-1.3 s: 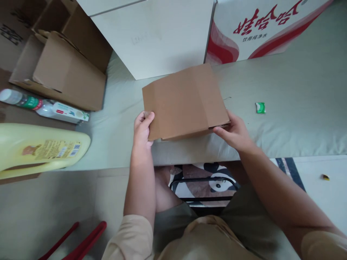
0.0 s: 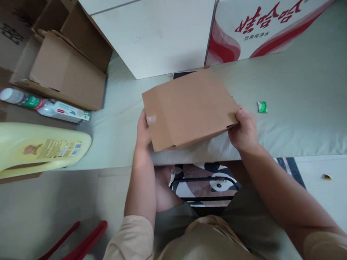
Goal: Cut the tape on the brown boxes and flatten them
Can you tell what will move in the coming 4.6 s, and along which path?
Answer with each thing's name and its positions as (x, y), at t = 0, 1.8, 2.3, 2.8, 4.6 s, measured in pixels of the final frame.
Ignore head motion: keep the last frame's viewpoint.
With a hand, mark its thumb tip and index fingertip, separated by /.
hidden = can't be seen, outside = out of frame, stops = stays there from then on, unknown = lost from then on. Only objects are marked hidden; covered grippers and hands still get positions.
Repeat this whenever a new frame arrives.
flattened brown cardboard box: (190, 110) (188, 102) (206, 111) (206, 112) outside
right hand: (235, 111)/(229, 118) (245, 100)/(222, 101) (258, 97)/(232, 103) (240, 103)/(231, 104) outside

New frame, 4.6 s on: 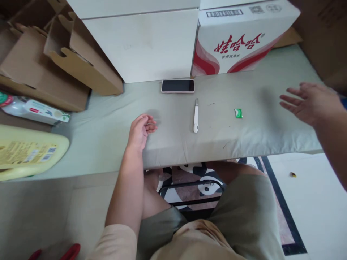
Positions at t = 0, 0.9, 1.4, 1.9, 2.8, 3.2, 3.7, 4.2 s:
brown cardboard box taped near one end: (86, 58) (86, 58) (94, 59) (173, 121) stops
left hand: (148, 117)/(150, 118) (110, 121)/(116, 123) (109, 121)/(112, 125) (94, 120)/(110, 113) (133, 108)/(131, 101) (137, 108)/(141, 104) (139, 111)/(142, 105) (140, 111)/(144, 106)
right hand: (294, 85)/(299, 85) (128, 90)/(124, 90) (84, 70)/(98, 74) unknown

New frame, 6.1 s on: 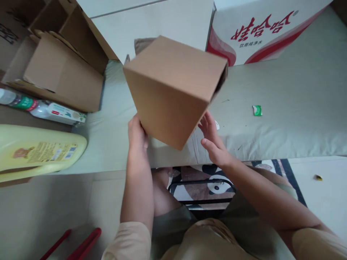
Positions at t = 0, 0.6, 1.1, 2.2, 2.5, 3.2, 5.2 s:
brown cardboard box taped near one end: (172, 90) (185, 95) (190, 112) (182, 116) stops
white utility knife: (217, 125) hidden hidden (209, 117) (209, 117) hidden (257, 149)
left hand: (140, 109)/(145, 111) (158, 111)/(165, 113) (180, 132)/(181, 129) (169, 130)/(179, 115) stops
right hand: (200, 142)/(201, 111) (205, 133)/(206, 106) (218, 126)/(210, 115) (211, 126)/(210, 113) (214, 125)/(204, 121) unknown

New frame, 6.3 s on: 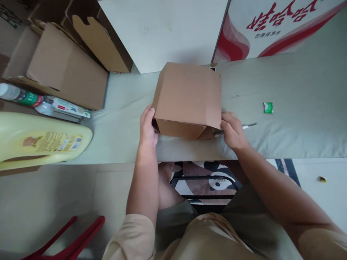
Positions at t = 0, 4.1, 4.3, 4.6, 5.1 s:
brown cardboard box taped near one end: (188, 100) outside outside outside hidden
left hand: (151, 106)/(157, 106) (179, 111)/(185, 117) (186, 115)/(189, 120) (182, 115)/(186, 120) (154, 116)/(165, 120)
right hand: (219, 121)/(220, 129) outside outside (337, 92)/outside unknown

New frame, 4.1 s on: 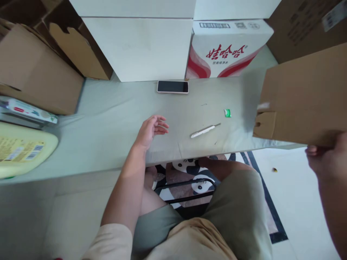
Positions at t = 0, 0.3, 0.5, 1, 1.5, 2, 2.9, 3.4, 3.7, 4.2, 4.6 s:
brown cardboard box taped near one end: (304, 97) (306, 43) (287, 28) hidden hidden hidden hidden hidden hidden hidden hidden
brown cardboard box taped across the middle: (35, 72) (35, 72) (35, 72) (35, 72) (35, 72) (66, 73) (173, 127) (171, 132) (173, 132) (159, 122) (155, 99)
left hand: (157, 115)/(163, 120) (164, 118)/(167, 124) (160, 118)/(164, 123) (134, 118)/(145, 122) (106, 113)/(117, 119) (75, 122)/(91, 129) (108, 107)/(137, 119) (142, 108)/(143, 104) (142, 109)/(147, 108) (121, 111)/(127, 104) (127, 106)/(136, 108)
right hand: (328, 125)/(335, 129) (324, 84)/(322, 81) (263, 103)/(268, 99) unknown

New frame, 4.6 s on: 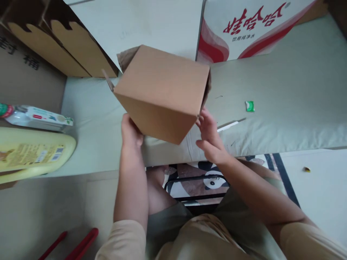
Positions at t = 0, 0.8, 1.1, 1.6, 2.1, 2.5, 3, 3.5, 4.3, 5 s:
brown cardboard box taped across the middle: (162, 94) (175, 97) (187, 108) (165, 124) (171, 118) stops
white utility knife: (229, 126) (229, 126) (229, 126) (229, 126) (225, 125) (221, 107) (222, 136) (207, 145) (198, 141) (220, 150)
left hand: (130, 106)/(140, 107) (142, 109)/(162, 114) unknown
right hand: (196, 142)/(198, 111) (206, 130)/(201, 105) (205, 129)/(194, 114) (189, 143)/(178, 129) (211, 127)/(217, 130) (221, 122)/(212, 111) (212, 141)/(197, 133) (195, 143)/(188, 145) (186, 142)/(180, 142) (206, 150)/(196, 153)

